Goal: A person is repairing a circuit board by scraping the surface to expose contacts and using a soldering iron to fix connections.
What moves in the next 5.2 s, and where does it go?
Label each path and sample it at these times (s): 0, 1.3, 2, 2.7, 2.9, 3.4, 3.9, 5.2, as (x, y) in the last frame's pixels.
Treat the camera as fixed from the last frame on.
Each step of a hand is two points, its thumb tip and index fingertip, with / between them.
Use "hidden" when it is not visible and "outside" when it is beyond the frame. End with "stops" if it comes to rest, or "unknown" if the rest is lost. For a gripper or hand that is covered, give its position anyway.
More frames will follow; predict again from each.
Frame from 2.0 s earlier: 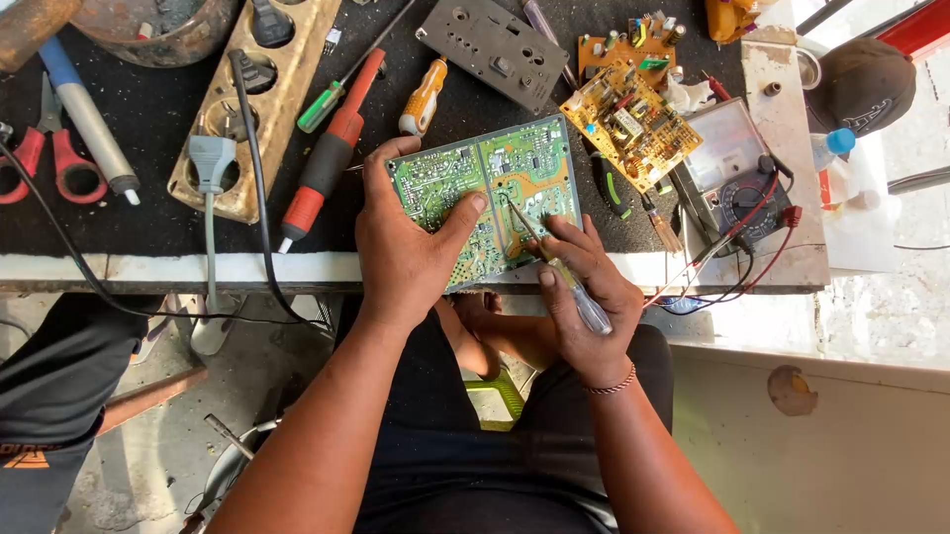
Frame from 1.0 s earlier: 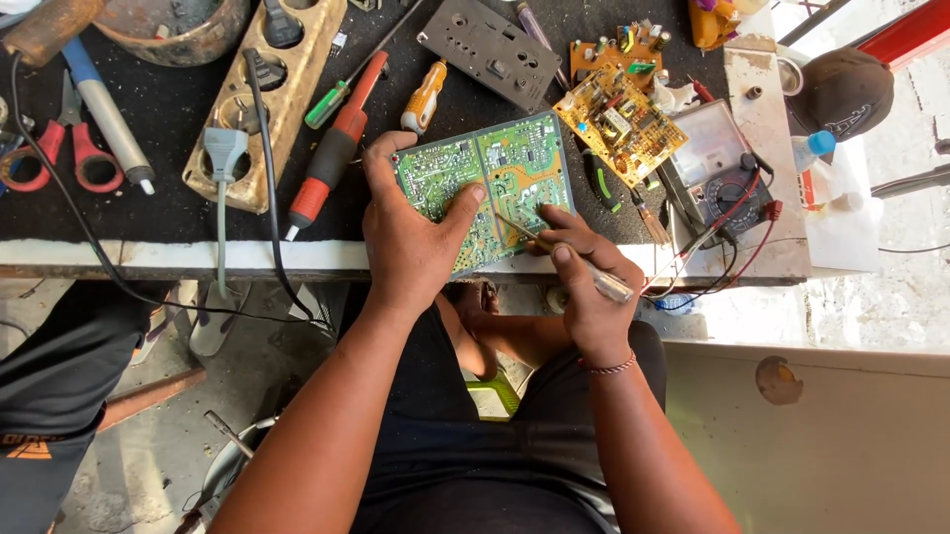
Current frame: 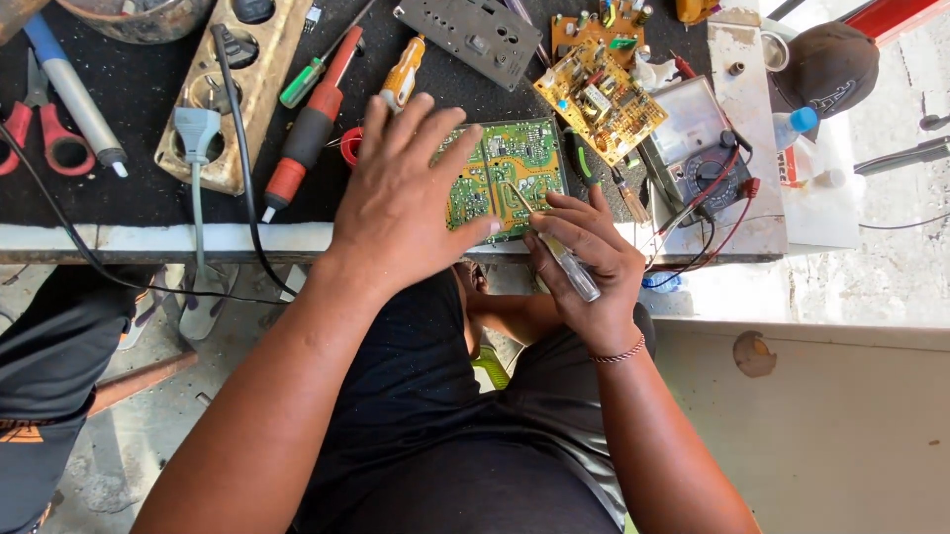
clear-handled tester screwdriver: (555, 246) (551, 234) (569, 77) (523, 91) stops
wooden-handled soldering iron: (21, 7) (21, 7) (21, 7) (21, 7) outside outside (606, 239) (560, 237)
left hand: (501, 222)/(477, 125) (496, 228)/(472, 136) (497, 230)/(468, 134) (121, 127)/(138, 113) (63, 23)/outside (57, 122)/(11, 130) (591, 438)/(605, 357) (485, 244)/(469, 135)
right hand: (530, 242)/(533, 226) (524, 232)/(529, 212) (543, 107)/(576, 120) (496, 243)/(503, 195) (495, 254)/(497, 223) (476, 292)/(485, 236) (596, 308)/(601, 274) (570, 263)/(579, 232)

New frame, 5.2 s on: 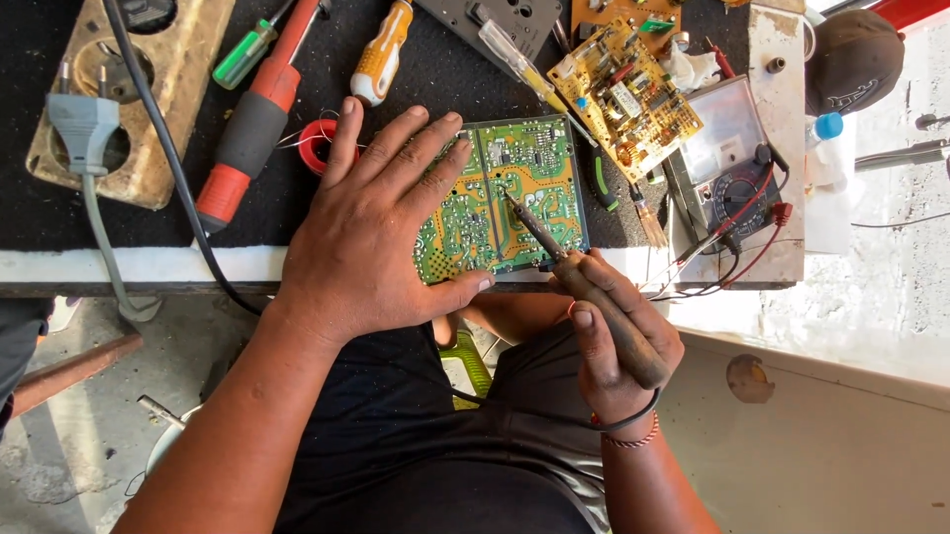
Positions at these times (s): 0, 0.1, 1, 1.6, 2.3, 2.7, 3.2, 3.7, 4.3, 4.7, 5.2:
wooden-handled soldering iron: (572, 270) (568, 270) (561, 274) (555, 274) (552, 276) stops
right hand: (583, 307)/(595, 266) (581, 309)/(591, 267) (569, 320)/(585, 292) (556, 321)/(574, 294) (550, 324)/(570, 297) stops

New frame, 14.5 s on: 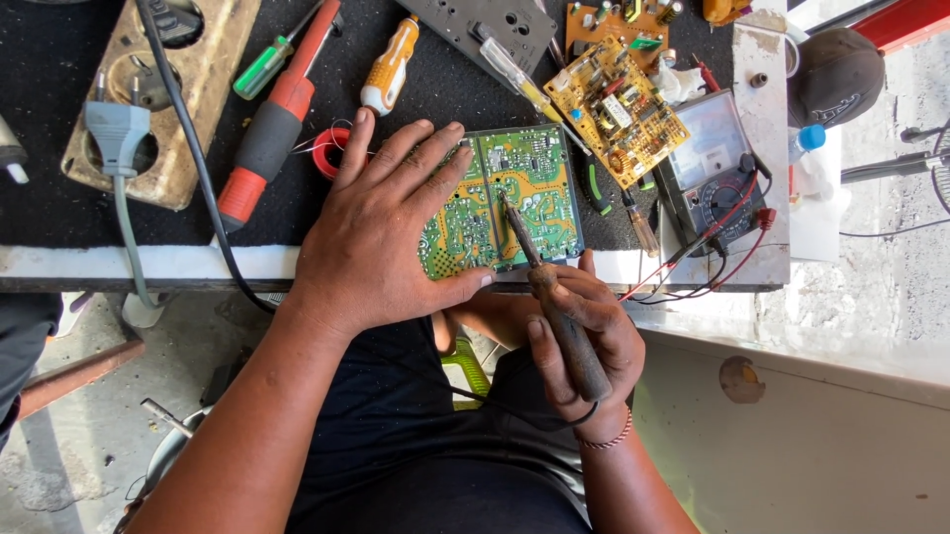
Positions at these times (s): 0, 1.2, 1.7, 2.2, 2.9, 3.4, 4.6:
clear-handled tester screwdriver: (534, 95) (534, 95) (534, 95) (534, 95) (534, 95) (534, 95) (654, 287)
wooden-handled soldering iron: (542, 279) (459, 341) (245, 328) outside outside outside hidden
left hand: (488, 276)/(470, 151) outside/(475, 369) (320, 459)/(287, 348) outside (298, 218)/(297, 165) (472, 287)/(474, 204) (482, 265)/(446, 144)
right hand: (540, 322)/(552, 299) (459, 442)/(462, 372) (417, 437)/(456, 385) (413, 426)/(433, 346) (620, 276)/(628, 255) (608, 228)/(603, 203) (725, 276)/(598, 233)

